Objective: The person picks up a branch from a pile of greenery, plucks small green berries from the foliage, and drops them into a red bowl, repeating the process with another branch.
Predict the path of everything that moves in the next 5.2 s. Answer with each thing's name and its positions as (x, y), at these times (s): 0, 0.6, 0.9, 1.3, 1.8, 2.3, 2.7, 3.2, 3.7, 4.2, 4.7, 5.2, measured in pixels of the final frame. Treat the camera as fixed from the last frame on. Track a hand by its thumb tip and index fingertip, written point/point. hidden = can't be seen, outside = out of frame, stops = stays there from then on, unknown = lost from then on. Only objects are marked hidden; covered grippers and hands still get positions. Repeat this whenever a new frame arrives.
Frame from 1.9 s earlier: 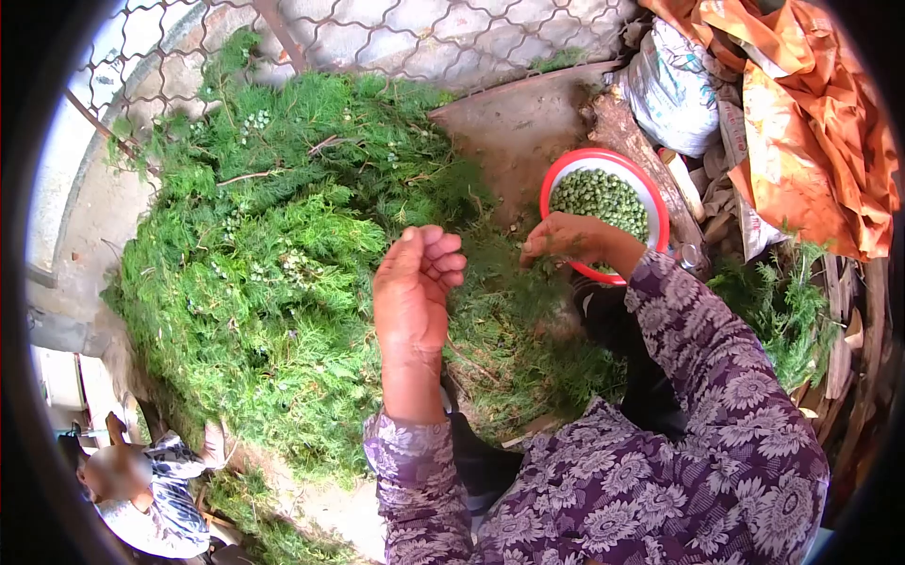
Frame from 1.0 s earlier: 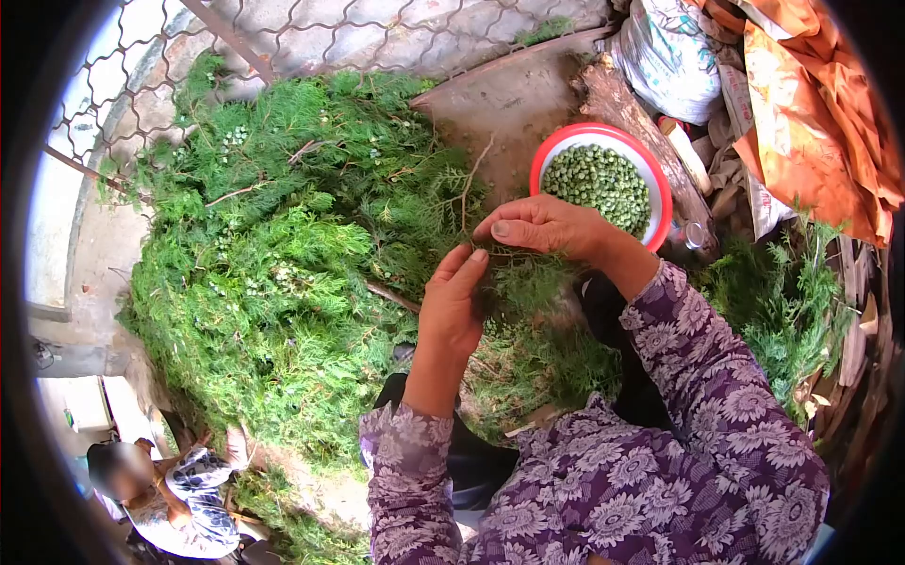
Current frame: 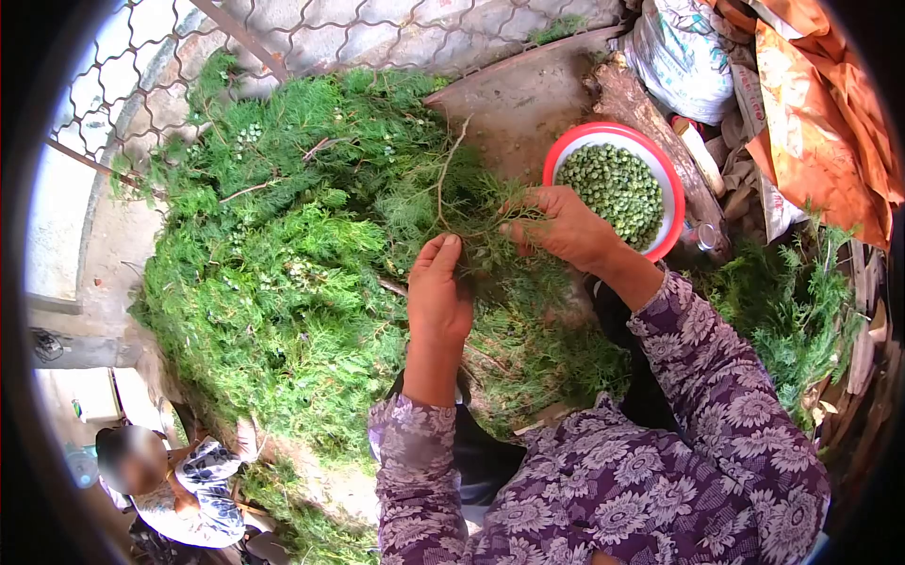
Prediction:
green cypress branch with berries: (464, 223) (500, 231) (517, 248) (519, 261) (510, 273) (513, 282) (520, 287) (521, 292) (530, 311) (536, 316) (533, 316) (526, 311)
left hand: (454, 237)/(453, 234) (505, 272)/(500, 226) (510, 268)/(512, 246) (515, 273)/(518, 273) (504, 267)/(505, 265) (512, 268)/(516, 275) (515, 272)/(516, 283) (510, 279)/(514, 282) (519, 296)/(526, 295) (529, 294)/(531, 302) (522, 294)/(533, 290) (518, 285)/(524, 293)
right hand: (507, 228)/(502, 221) (521, 222)/(522, 240) (531, 223)/(534, 241) (550, 258)/(566, 273) (543, 236)/(528, 226) (516, 269)/(513, 247) (518, 275)/(520, 259) (527, 263)/(526, 271) (554, 241)/(547, 241) (543, 289)/(530, 265) (535, 280)/(531, 276) (527, 282)/(523, 268)

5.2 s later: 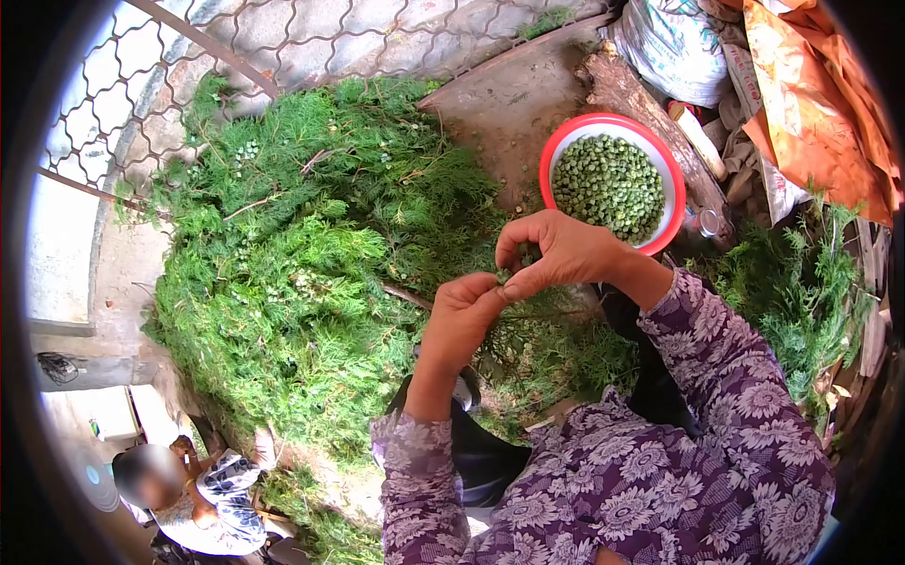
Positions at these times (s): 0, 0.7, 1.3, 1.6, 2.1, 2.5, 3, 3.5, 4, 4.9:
green cypress branch with berries: (515, 314) (511, 288) (483, 265) (492, 271) (498, 275) (479, 281) (447, 267) (476, 246) (472, 250) (484, 257)
left hand: (507, 288)/(513, 295) (490, 260)/(503, 265) (449, 240)/(465, 247) (464, 240)/(477, 242) (496, 268)/(493, 261) (463, 250)/(472, 253) (425, 238)/(438, 240) (452, 240)/(469, 235) (472, 256)/(465, 258) (484, 265)/(480, 263)
right hand: (512, 285)/(509, 271) (561, 187)/(558, 184) (553, 236)/(544, 224) (509, 267)/(502, 260) (509, 254)/(508, 257) (530, 215)/(528, 222) (497, 336)/(490, 307) (504, 252)/(518, 263) (498, 242)/(502, 250) (494, 238)/(497, 246)

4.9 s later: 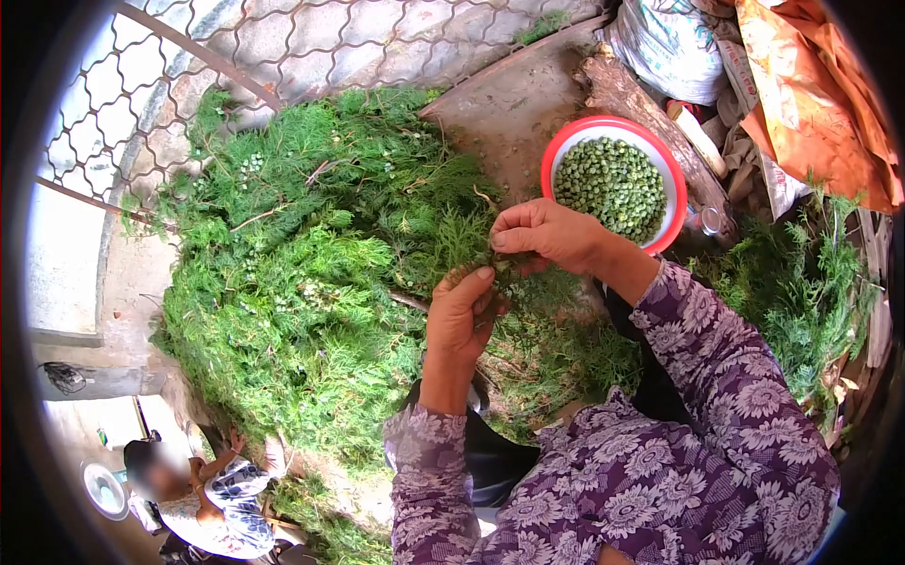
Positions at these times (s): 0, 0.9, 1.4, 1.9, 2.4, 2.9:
right hand: (495, 244)/(499, 251) (537, 181)/(519, 183) (490, 258)/(503, 263) (505, 241)/(503, 249) (499, 265)/(501, 255) (497, 257)/(508, 268)

